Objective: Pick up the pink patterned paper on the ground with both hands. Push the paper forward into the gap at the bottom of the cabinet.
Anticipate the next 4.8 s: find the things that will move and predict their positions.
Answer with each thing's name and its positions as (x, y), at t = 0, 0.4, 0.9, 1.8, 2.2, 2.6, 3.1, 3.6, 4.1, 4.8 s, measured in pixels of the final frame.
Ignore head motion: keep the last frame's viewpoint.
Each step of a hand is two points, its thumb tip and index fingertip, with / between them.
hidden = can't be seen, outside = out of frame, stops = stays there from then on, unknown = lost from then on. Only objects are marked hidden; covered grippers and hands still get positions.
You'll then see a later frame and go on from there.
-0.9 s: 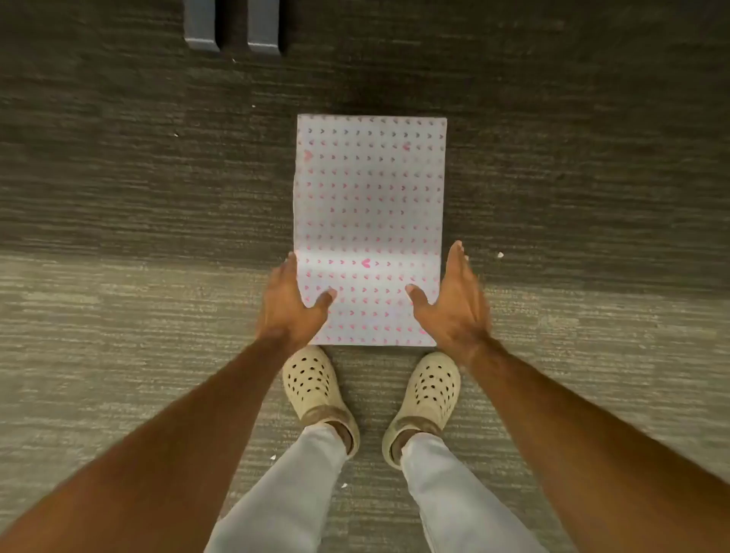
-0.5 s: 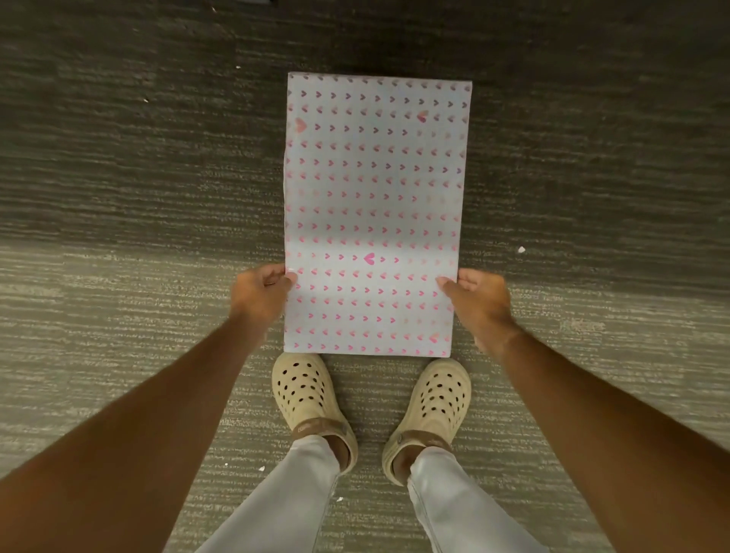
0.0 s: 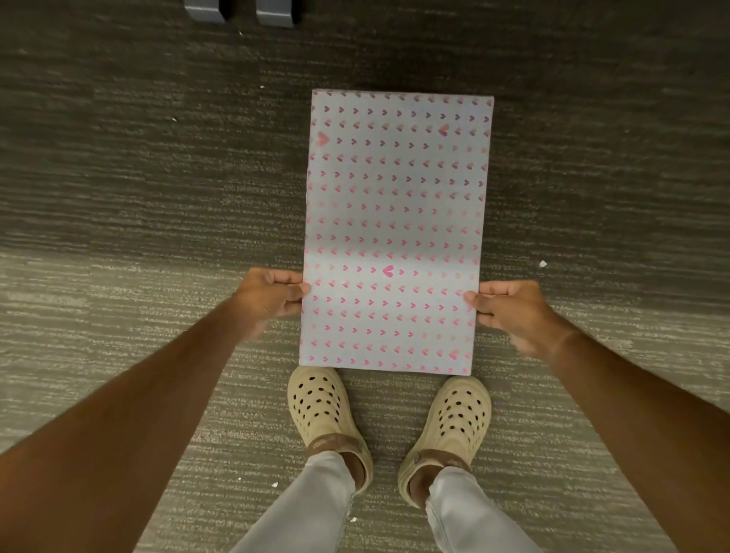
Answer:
box wrapped in pink heart-patterned paper: (395, 233) (389, 233) (391, 156) outside outside outside outside outside outside outside
left hand: (307, 292)/(310, 286) (295, 288)/(300, 285) (269, 201)/(276, 201) outside outside outside outside outside outside outside
right hand: (465, 298)/(466, 292) (473, 296)/(470, 289) (489, 229)/(484, 223) outside outside outside outside outside outside outside

